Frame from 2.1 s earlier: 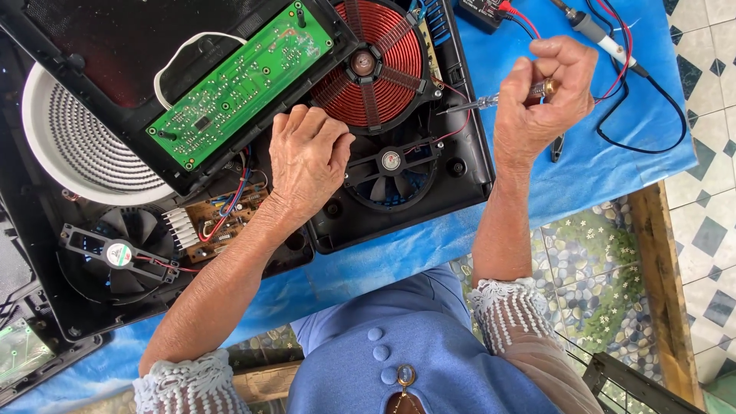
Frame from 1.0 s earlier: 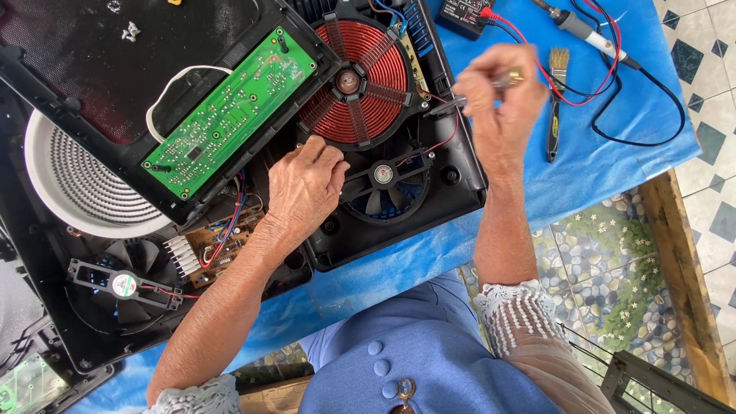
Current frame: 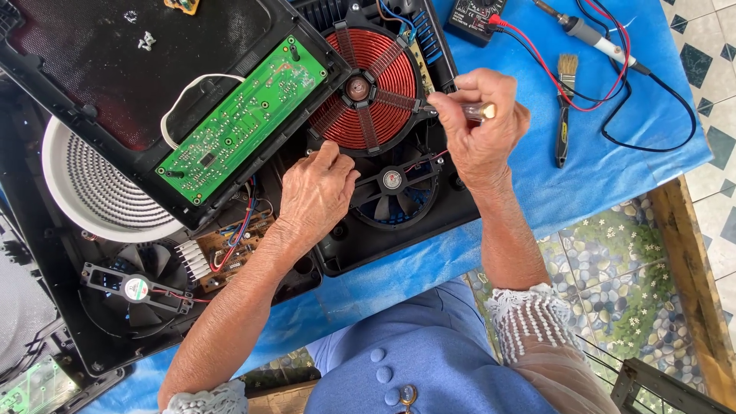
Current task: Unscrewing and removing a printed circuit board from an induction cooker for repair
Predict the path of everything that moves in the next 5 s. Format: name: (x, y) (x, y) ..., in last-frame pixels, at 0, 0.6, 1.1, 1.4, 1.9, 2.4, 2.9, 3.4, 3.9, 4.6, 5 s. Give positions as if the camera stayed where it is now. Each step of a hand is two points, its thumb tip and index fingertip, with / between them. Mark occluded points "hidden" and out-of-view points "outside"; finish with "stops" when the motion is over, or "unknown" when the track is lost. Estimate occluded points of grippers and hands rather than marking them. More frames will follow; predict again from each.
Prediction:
clear-handled tester screwdriver with brass cap: (458, 110) (429, 75) (448, 83) (442, 98) (463, 98) (437, 109) (409, 126) (406, 130) (404, 137) (396, 148) (388, 160)
left hand: (352, 172)/(343, 173) (353, 173)/(344, 171) (351, 171)/(343, 174) (352, 171)/(344, 173) (353, 173)/(344, 174) (355, 174)/(346, 176) (357, 174)/(347, 176) (360, 173)/(357, 164) (359, 175)/(359, 168) (392, 235)/(359, 190) (393, 252)/(366, 196)
right hand: (431, 92)/(463, 84) (391, 58)/(411, 56) (419, 72)/(426, 64) (423, 101)/(431, 81) (440, 98)/(461, 80) (406, 111)/(441, 83) (381, 128)/(411, 102) (378, 131)/(403, 111) (378, 141)/(397, 121) (375, 154)/(389, 134) (369, 164)/(383, 155)

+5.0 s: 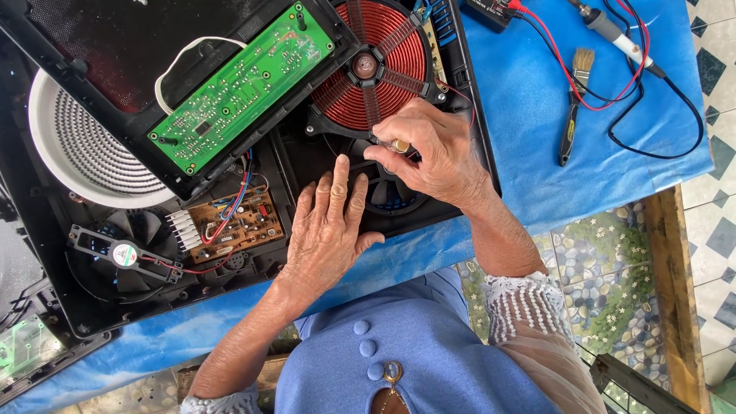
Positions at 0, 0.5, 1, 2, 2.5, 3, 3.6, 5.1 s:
clear-handled tester screwdriver with brass cap: (389, 144) (393, 140) (400, 141) (414, 139) (418, 147) (420, 150) (417, 154) (428, 157)
right hand: (369, 146)/(384, 137) (375, 134)/(384, 127) (381, 134)/(393, 129) (393, 137)/(414, 130) (406, 149)/(430, 148) (409, 152)/(439, 151) (405, 156)/(433, 158) (415, 155)/(441, 164)

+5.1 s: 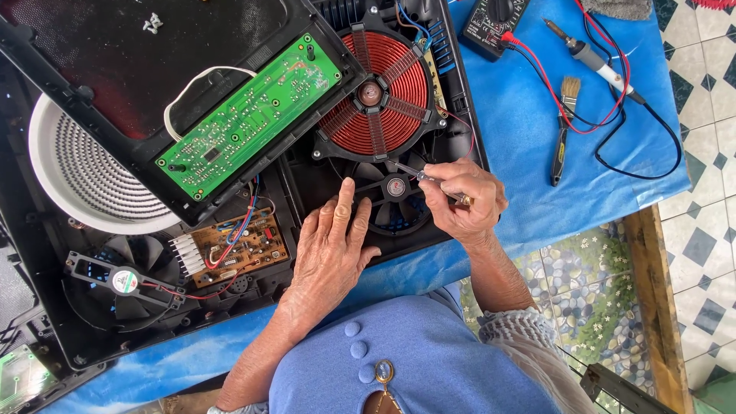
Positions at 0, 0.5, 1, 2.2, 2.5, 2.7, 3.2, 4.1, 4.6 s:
clear-handled tester screwdriver with brass cap: (432, 182) (436, 181) (436, 183) (445, 182) (447, 185) (432, 182) (450, 190) (453, 194) (456, 190)
right hand: (419, 179)/(445, 188) (424, 173)/(437, 183) (428, 181)/(450, 191) (443, 167)/(452, 184) (448, 173)/(463, 190) (426, 172)/(444, 185) (452, 173)/(462, 193) (459, 178)/(473, 188) (454, 174)/(468, 183)

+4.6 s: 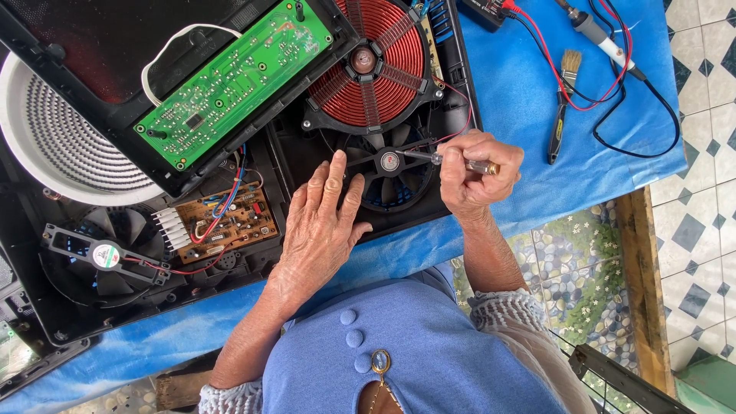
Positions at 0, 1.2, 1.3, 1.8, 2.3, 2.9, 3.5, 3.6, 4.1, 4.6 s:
clear-handled tester screwdriver with brass cap: (451, 161) (449, 160) (449, 160) (439, 158) (432, 154) (432, 153) (450, 157) (441, 153) (433, 149) (435, 149)
right hand: (449, 144)/(464, 153) (453, 145)/(464, 160) (452, 145)/(464, 161) (439, 145)/(455, 154) (427, 145)/(445, 149) (427, 142)/(444, 149) (453, 139)/(464, 157) (441, 133)/(453, 151) (431, 134)/(446, 149) (433, 135)/(448, 149)

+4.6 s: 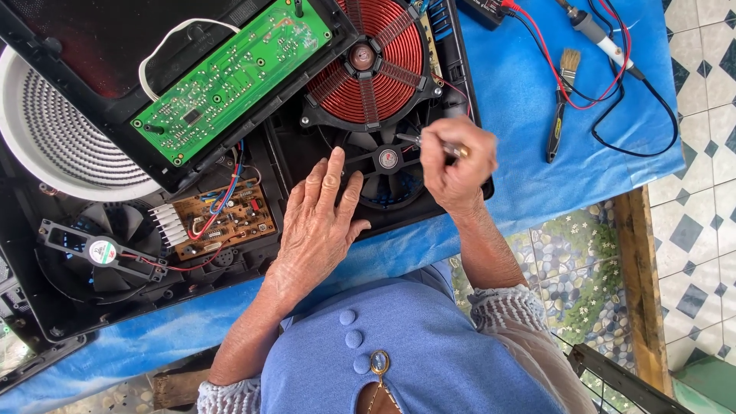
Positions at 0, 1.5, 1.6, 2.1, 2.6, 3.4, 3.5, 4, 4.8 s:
clear-handled tester screwdriver with brass cap: (434, 145) (388, 171) (386, 172) (362, 159) (329, 175) (337, 171) (338, 171) (344, 168) (357, 179)
left hand: (369, 222)/(359, 176) (341, 191)/(332, 178) (341, 192)/(331, 179) (342, 190)/(332, 175) (332, 178)/(333, 171) (343, 171)/(335, 186) (344, 171)/(335, 190) (351, 169)/(350, 178) (359, 176)/(357, 159)
right hand: (432, 131)/(447, 145) (382, 169)/(406, 163) (380, 169)/(403, 162) (344, 149)/(364, 140) (305, 180)/(305, 178) (319, 187)/(333, 207) (335, 208)/(352, 222) (326, 179)/(329, 177) (338, 189)/(338, 170)

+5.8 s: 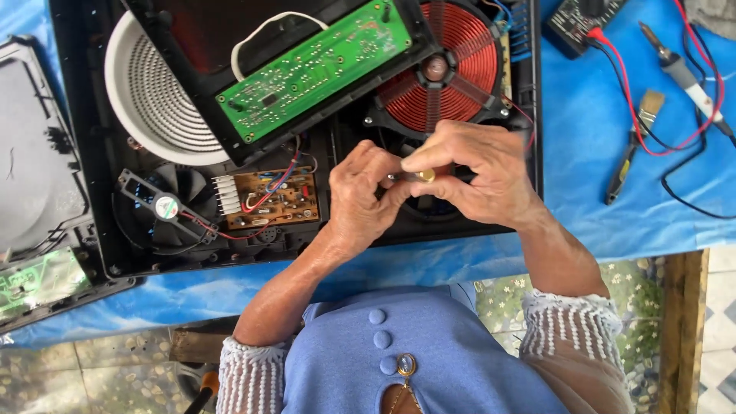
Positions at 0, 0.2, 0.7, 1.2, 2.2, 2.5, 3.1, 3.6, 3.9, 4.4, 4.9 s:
clear-handled tester screwdriver with brass cap: (411, 176) (409, 175) (401, 167) (405, 177) (401, 175) (397, 179) (397, 174) (406, 174) (413, 178) (425, 193) (429, 194)
left hand: (425, 185)/(408, 170) (421, 175)/(399, 170) (402, 170)/(402, 162) (413, 174)/(402, 172) (406, 174)/(396, 180) (410, 178)/(387, 184) (414, 173)/(390, 179) (405, 175)/(407, 172) (401, 177)/(410, 176) (407, 189)/(417, 188) (403, 186)/(424, 182)
right hand: (401, 185)/(405, 170) (403, 179)/(392, 168) (388, 172)/(380, 155) (396, 176)/(395, 167) (389, 173)/(380, 166) (387, 181)/(374, 165) (387, 171)/(383, 157) (391, 177)/(394, 157) (394, 183)/(410, 161) (409, 198)/(431, 179) (414, 199)/(441, 185)

